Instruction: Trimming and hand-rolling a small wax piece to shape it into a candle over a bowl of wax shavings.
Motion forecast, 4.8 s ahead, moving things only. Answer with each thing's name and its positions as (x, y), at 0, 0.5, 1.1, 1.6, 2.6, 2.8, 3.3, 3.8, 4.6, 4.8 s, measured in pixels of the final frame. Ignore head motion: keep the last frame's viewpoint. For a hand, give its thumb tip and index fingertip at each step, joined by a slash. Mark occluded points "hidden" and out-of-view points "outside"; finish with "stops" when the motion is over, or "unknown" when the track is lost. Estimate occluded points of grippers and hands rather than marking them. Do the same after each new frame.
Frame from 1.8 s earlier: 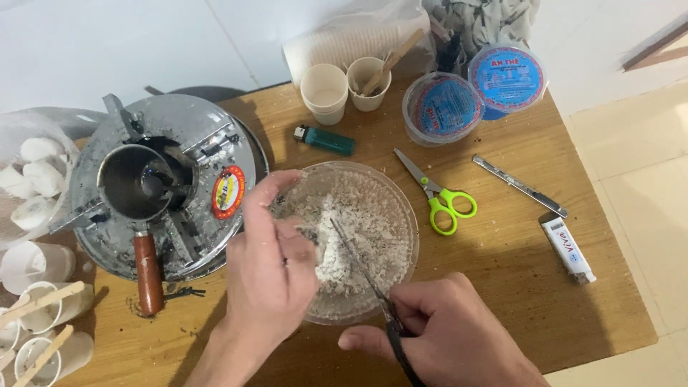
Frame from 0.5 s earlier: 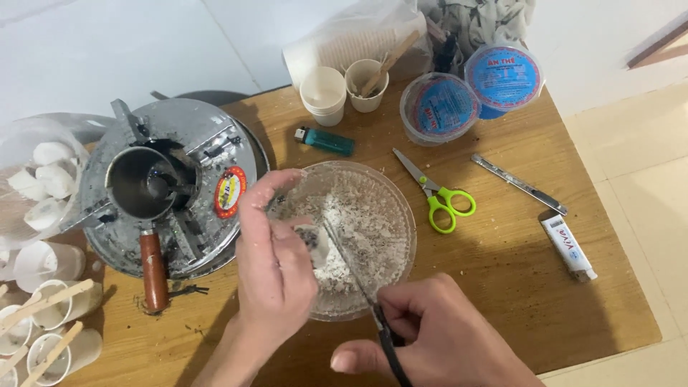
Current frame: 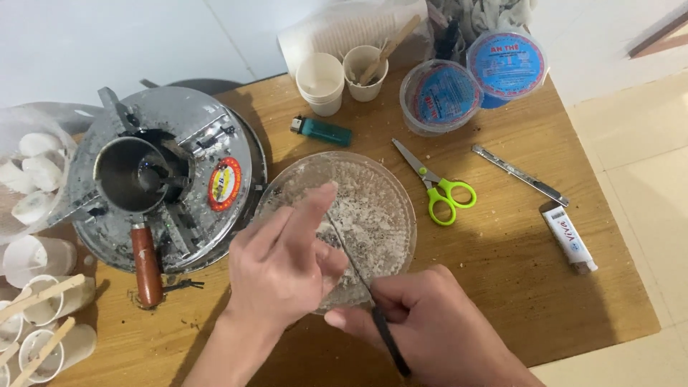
black-handled scissors: (372, 301) (374, 311) (370, 309) (380, 291) (426, 244) (452, 228) (416, 206) (398, 204) (405, 200) (399, 183)
small wax candle piece with wick: (323, 243) (330, 236) (320, 231) (323, 226) (274, 227) (262, 227) (274, 248) (280, 228) (253, 213) (257, 202)
left hand: (339, 245)/(326, 187) (318, 231)/(326, 189) (318, 230)/(305, 177) (304, 224)/(326, 179) (280, 182)/(278, 134) (244, 190)/(273, 168) (244, 224)/(304, 227) (301, 248)/(272, 193) (219, 208)/(277, 185) (232, 199)/(266, 187)
right hand: (333, 319)/(416, 325) (325, 345)/(416, 329) (332, 345)/(413, 332) (336, 315)/(420, 314) (439, 278)/(485, 248) (477, 270)/(511, 232) (426, 253)/(442, 191) (433, 217)/(440, 182) (405, 244)/(439, 191) (388, 232)/(435, 191)

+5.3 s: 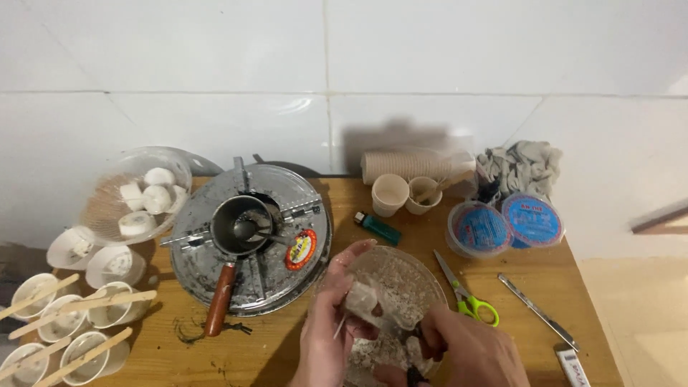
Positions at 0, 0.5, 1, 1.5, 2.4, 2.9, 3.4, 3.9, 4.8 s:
black-handled scissors: (411, 349) (398, 373) (405, 386) (443, 367) (456, 342) (426, 319) (427, 325) (410, 315) (421, 310)
small wax candle piece with wick: (361, 300) (356, 312) (357, 310) (358, 288) (358, 304) (382, 337) (388, 305) (330, 298) (357, 289)
left hand: (341, 278)/(369, 246) (333, 282)/(368, 253) (333, 281)/(365, 256) (352, 281)/(376, 288) (352, 298)/(378, 306) (423, 350)/(404, 336) (411, 298)/(409, 310) (269, 272)/(353, 287) (379, 316)/(371, 281)
right hand: (386, 375)/(442, 352) outside outside outside (475, 385)/(495, 343) (440, 331)/(441, 310) (434, 336)/(454, 336) (462, 315)/(434, 308) (561, 303)/(574, 318)

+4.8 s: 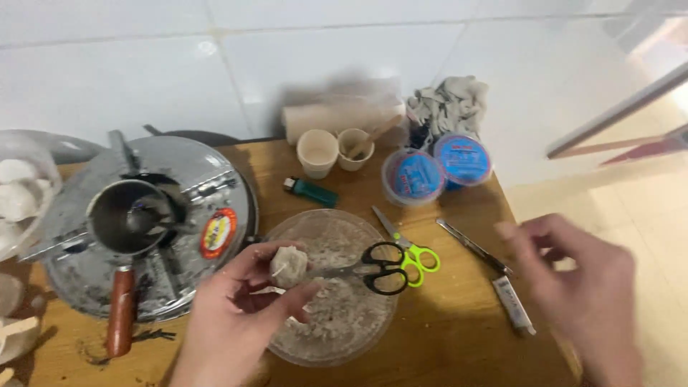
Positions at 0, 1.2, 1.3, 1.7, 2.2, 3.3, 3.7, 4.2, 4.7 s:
small wax candle piece with wick: (288, 267) (311, 279) (310, 278) (307, 277) (305, 272) (301, 273) (300, 270) (289, 268) (292, 267)
metal utility knife: (474, 246) (441, 242) (426, 246) (399, 250) (388, 258) (376, 251) (370, 260) (340, 256) (351, 260)
left hand: (316, 291)/(304, 254) (326, 302)/(313, 267) (323, 299)/(311, 273) (320, 299)/(307, 261) (317, 294)/(304, 256) (315, 293)/(301, 256) (312, 290)/(297, 254) (305, 286)/(289, 250) (306, 286)/(288, 249)
right hand: (492, 240)/(504, 252) (466, 275)/(445, 278) (458, 279)/(424, 266) (423, 267)/(417, 284) (410, 308)/(387, 254) (395, 298)/(376, 306) (394, 300)/(385, 332) (383, 288)/(368, 294) (382, 286)/(401, 305)

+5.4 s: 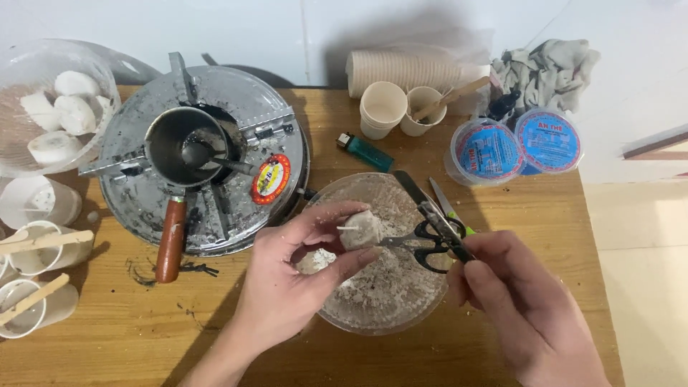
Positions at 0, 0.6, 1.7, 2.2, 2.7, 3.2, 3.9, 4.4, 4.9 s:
metal utility knife: (441, 224) (447, 230) (422, 228) (413, 239) (412, 245) (414, 248) (405, 248) (428, 236) (412, 257)
left hand: (373, 256)/(365, 213) (373, 256)/(362, 213) (369, 257)/(366, 213) (357, 252)/(358, 213) (358, 246)/(342, 207) (355, 245)/(343, 213) (364, 252)/(341, 217) (366, 254)/(344, 220) (359, 250)/(336, 227)
right hand: (474, 267)/(463, 262) (462, 239)/(500, 292) (433, 246)/(421, 225) (444, 242)/(415, 217) (432, 247)/(427, 232) (433, 254)/(432, 237) (423, 252)/(428, 242) (449, 246)/(449, 235) (431, 266)/(436, 252)

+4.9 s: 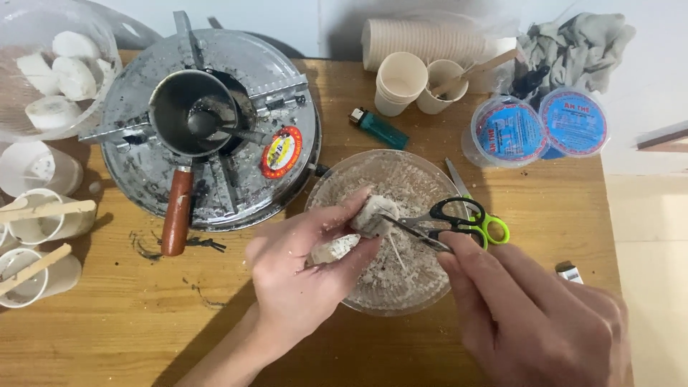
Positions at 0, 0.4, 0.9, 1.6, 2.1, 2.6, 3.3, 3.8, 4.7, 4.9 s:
small wax candle piece with wick: (376, 216) (376, 218) (370, 214) (364, 206) (366, 209) (382, 219) (401, 235) stops
metal utility knife: (432, 241) (426, 245) (417, 236) (416, 238) (413, 235) (438, 228) (446, 240) (432, 250) (427, 254) (423, 249)
left hand: (375, 232)/(353, 206) (378, 237)/(355, 213) (378, 232)/(354, 211) (369, 221)/(342, 202) (374, 224)/(348, 204) (388, 237)/(371, 200) (394, 255)/(399, 214) (389, 256)/(395, 219) (387, 254)/(392, 227) (396, 252)/(389, 224)
right hand: (453, 250)/(458, 236) (440, 250)/(447, 240) (427, 246)/(433, 226) (436, 243)/(434, 221) (420, 243)/(427, 226) (460, 237)/(452, 220) (447, 256)/(430, 224) (436, 255)/(417, 209) (430, 252)/(409, 215) (430, 249)/(409, 212)

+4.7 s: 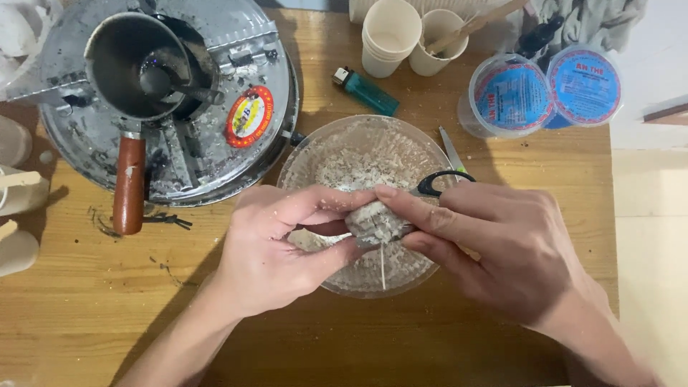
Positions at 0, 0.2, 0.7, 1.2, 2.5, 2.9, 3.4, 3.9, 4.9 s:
small wax candle piece with wick: (376, 221) (375, 218) (383, 221) (385, 230) (390, 228) (386, 223) (381, 209) (388, 221) (388, 219)
metal utility knife: (406, 236) (402, 231) (414, 226) (411, 244) (425, 235) (425, 231) (393, 222) (405, 225) (430, 231)
left hand: (361, 236)/(367, 206) (372, 234)/(363, 202) (378, 239)/(370, 205) (363, 240)/(374, 208) (382, 245)/(377, 206) (380, 240)/(366, 206) (375, 225)/(358, 199) (385, 239)/(355, 208) (383, 235)/(359, 217)
right hand: (410, 234)/(387, 192) (410, 231)/(387, 188) (417, 233)/(390, 185) (420, 247)/(392, 195) (419, 241)/(395, 188) (411, 235)/(390, 184) (401, 229)/(385, 172) (422, 233)/(392, 179) (404, 240)/(387, 179)

